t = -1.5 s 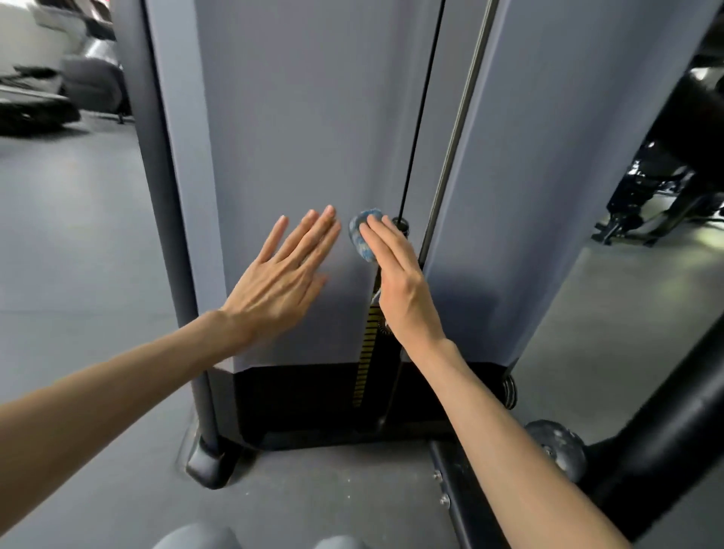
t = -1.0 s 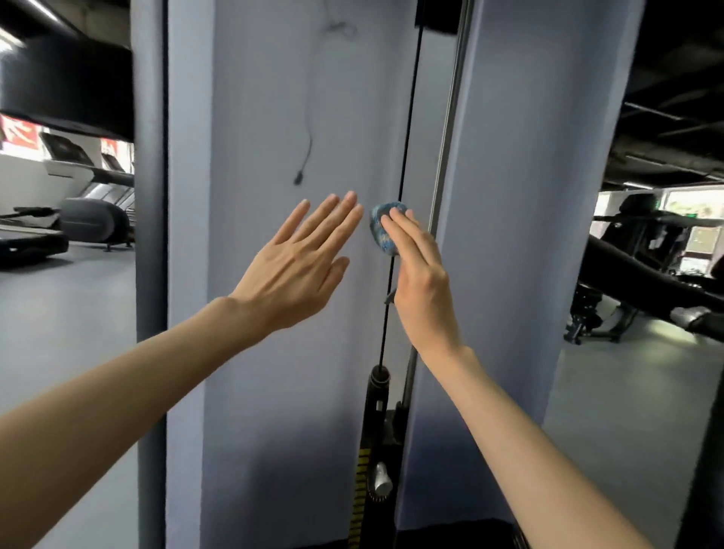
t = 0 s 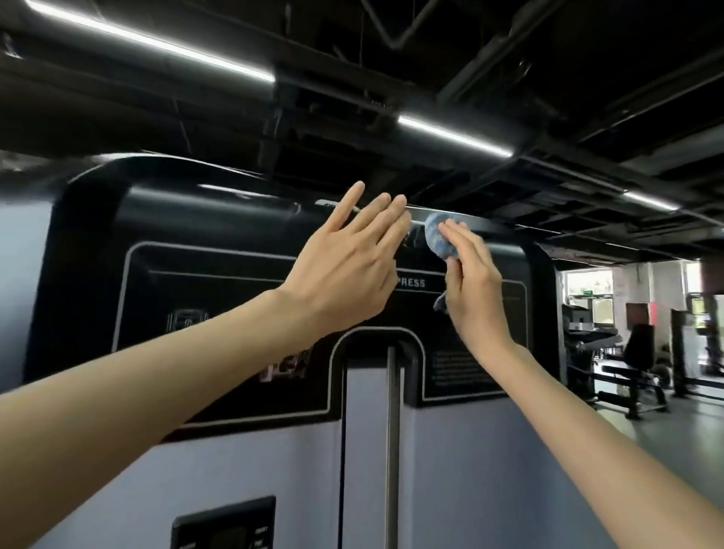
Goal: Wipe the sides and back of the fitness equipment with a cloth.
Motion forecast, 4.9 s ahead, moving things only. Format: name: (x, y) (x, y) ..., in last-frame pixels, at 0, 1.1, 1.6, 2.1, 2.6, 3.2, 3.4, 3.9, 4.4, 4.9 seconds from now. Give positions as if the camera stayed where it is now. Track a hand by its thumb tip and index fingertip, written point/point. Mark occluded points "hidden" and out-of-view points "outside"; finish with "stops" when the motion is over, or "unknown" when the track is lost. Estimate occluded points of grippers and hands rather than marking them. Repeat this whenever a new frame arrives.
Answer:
small blue-grey cloth: (440, 234) (456, 203) (411, 226) (410, 209) (478, 223) (500, 227) (464, 234) (510, 224) (440, 218) (451, 214)
left hand: (393, 254)/(394, 211) (381, 212)/(364, 222) (382, 220)/(365, 223) (380, 220)/(364, 219) stops
right hand: (455, 256)/(448, 225) (472, 210)/(457, 215) (406, 206)/(403, 195) (400, 218)/(406, 201) (478, 221)/(489, 215) (507, 220)/(506, 215) (462, 200)/(456, 221) (513, 225)/(510, 216) (452, 218)/(429, 212) (451, 223)/(439, 220)

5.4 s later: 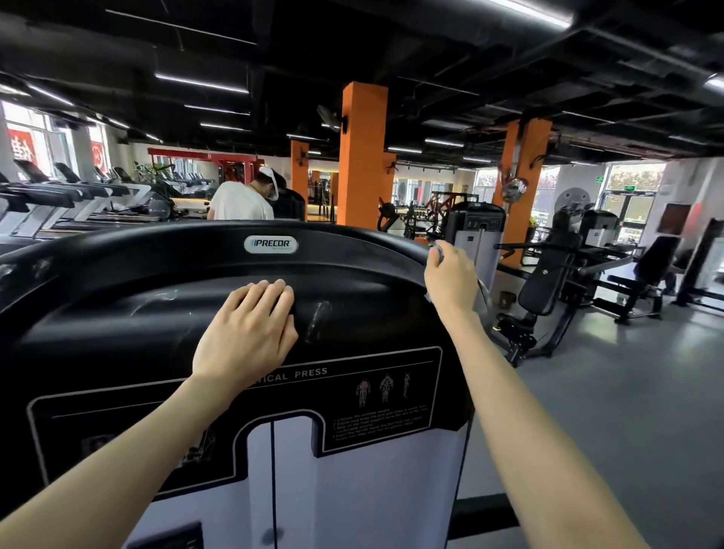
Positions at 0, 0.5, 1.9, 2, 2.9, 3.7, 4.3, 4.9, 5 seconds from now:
small blue-grey cloth: (437, 256) (391, 271) (312, 269) (302, 276) (306, 266) (229, 277) (160, 287) (322, 226) (322, 232)
left hand: (284, 309)/(276, 291) (285, 309)/(275, 292) (276, 308)/(274, 293) (275, 309)/(273, 293) (243, 316)/(252, 304) (53, 352)/(67, 319) (53, 342)/(71, 315) stops
right hand: (438, 246)/(438, 241) (388, 280)/(385, 268) (315, 264)/(301, 259) (310, 274)/(294, 265) (315, 258)/(304, 259) (280, 268)/(279, 271) (160, 288)/(163, 280) (317, 231)/(325, 208) (307, 241)/(332, 211)

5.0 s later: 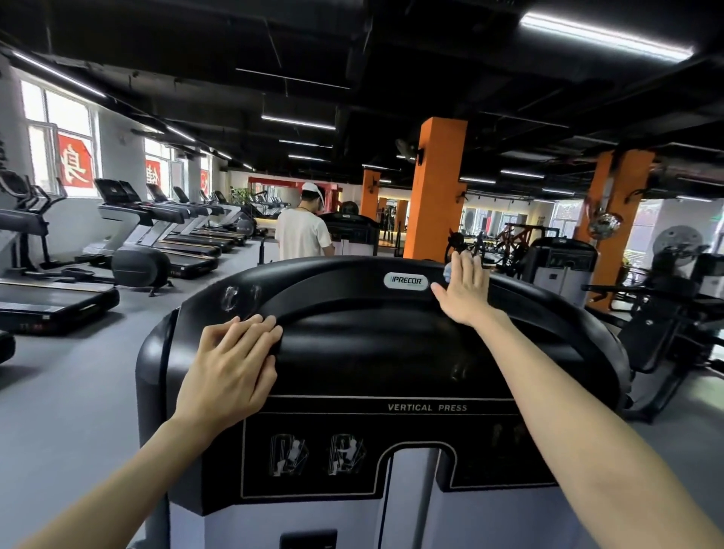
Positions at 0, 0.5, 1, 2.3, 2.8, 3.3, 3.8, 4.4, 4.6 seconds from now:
small blue-grey cloth: (450, 273) (392, 271) (308, 260) (333, 264) (335, 271) (381, 283) (443, 282) (463, 293) (434, 275)
right hand: (437, 280)/(461, 253) (395, 276)/(393, 251) (307, 259)/(299, 255) (347, 278)/(336, 240) (343, 276)/(333, 266) (405, 297)/(389, 291) (455, 293)/(444, 287) (469, 295)/(460, 292) (436, 272)/(433, 273)

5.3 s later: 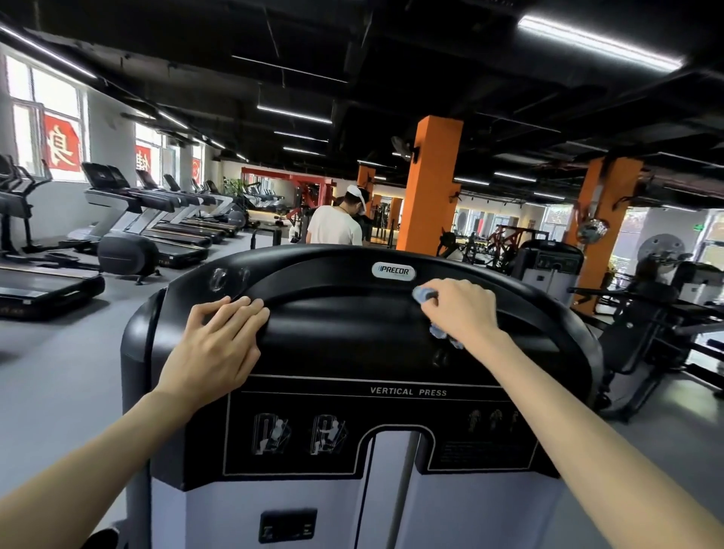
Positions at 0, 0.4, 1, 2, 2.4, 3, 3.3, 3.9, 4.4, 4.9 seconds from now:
small blue-grey cloth: (428, 301) (370, 305) (373, 310) (314, 294) (290, 287) (233, 282) (203, 279) (208, 274) (263, 256) (307, 241)
left hand: (252, 334)/(260, 311) (252, 334)/(259, 309) (252, 330)/(260, 309) (244, 332)/(251, 311) (216, 356)/(174, 332) (220, 344)/(183, 315) (218, 353)/(177, 321) (217, 364)/(150, 319) (217, 364)/(148, 316) (217, 364)/(169, 294)
right hand: (437, 289)/(426, 282) (365, 314)/(361, 305) (375, 306)/(370, 300) (287, 296)/(286, 293) (298, 278)/(293, 282) (266, 241)/(260, 233) (203, 276)/(191, 269) (208, 273)/(193, 261) (214, 260)/(205, 248) (305, 236)/(303, 241)

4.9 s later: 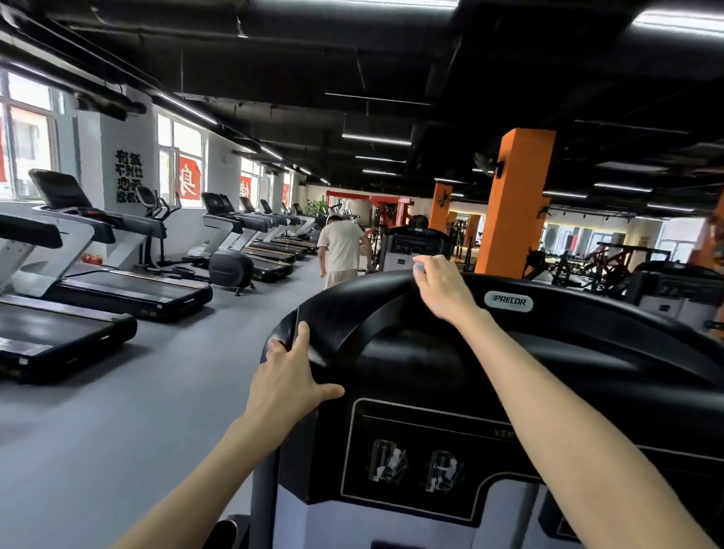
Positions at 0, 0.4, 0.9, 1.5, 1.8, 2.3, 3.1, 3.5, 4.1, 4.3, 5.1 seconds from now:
small blue-grey cloth: (420, 268) (461, 273) (306, 342) (306, 337) (305, 343) (289, 372) (296, 403) (339, 310) (290, 441) (299, 358) (340, 348)
left hand: (342, 386)/(301, 316) (344, 387)/(302, 319) (342, 388)/(285, 329) (334, 411)/(264, 361) (332, 435)/(264, 378) (325, 444)/(267, 381) (263, 425)/(272, 392) (274, 409)/(281, 372) (264, 425)/(281, 377) (271, 420)/(282, 375) (285, 423)/(294, 375)
right hand: (419, 263)/(414, 268) (462, 274)/(458, 271) (306, 344)/(293, 331) (311, 345)/(305, 332) (310, 345)/(304, 333) (298, 385)/(286, 369) (298, 436)/(281, 412) (345, 311)/(341, 298) (303, 469)/(277, 452) (310, 374)/(301, 344) (359, 363)/(343, 331)

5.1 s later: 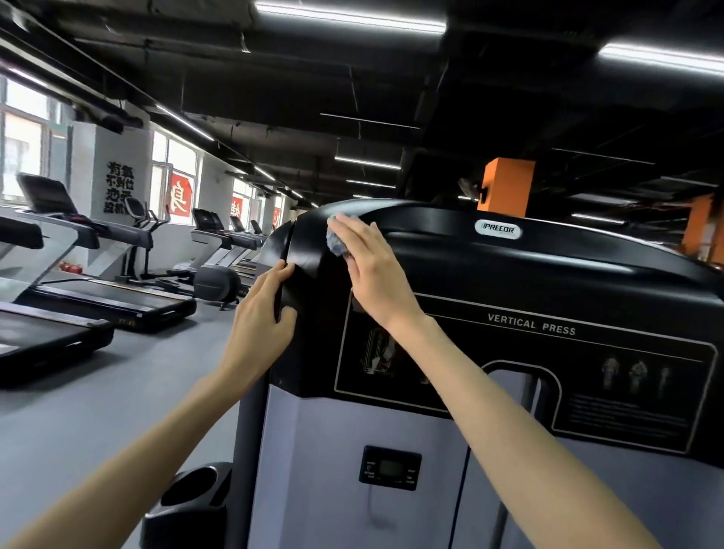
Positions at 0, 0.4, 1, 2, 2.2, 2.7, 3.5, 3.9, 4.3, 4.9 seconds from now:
small blue-grey cloth: (337, 238) (290, 300) (314, 252) (503, 258) (609, 272) outside outside outside outside outside
left hand: (279, 310)/(290, 266) (259, 320)/(270, 278) (268, 301)/(269, 260) (424, 301)/(427, 260) (458, 302)/(462, 267) (586, 322)/(585, 292) (706, 329)/(690, 303) (707, 337)/(693, 301) (704, 339)/(692, 299) (708, 343)/(693, 299)
right hand: (355, 256)/(341, 219) (294, 324)/(288, 318) (327, 277)/(313, 248) (511, 268)/(509, 245) (619, 280)/(610, 261) outside outside outside outside/(716, 265) outside

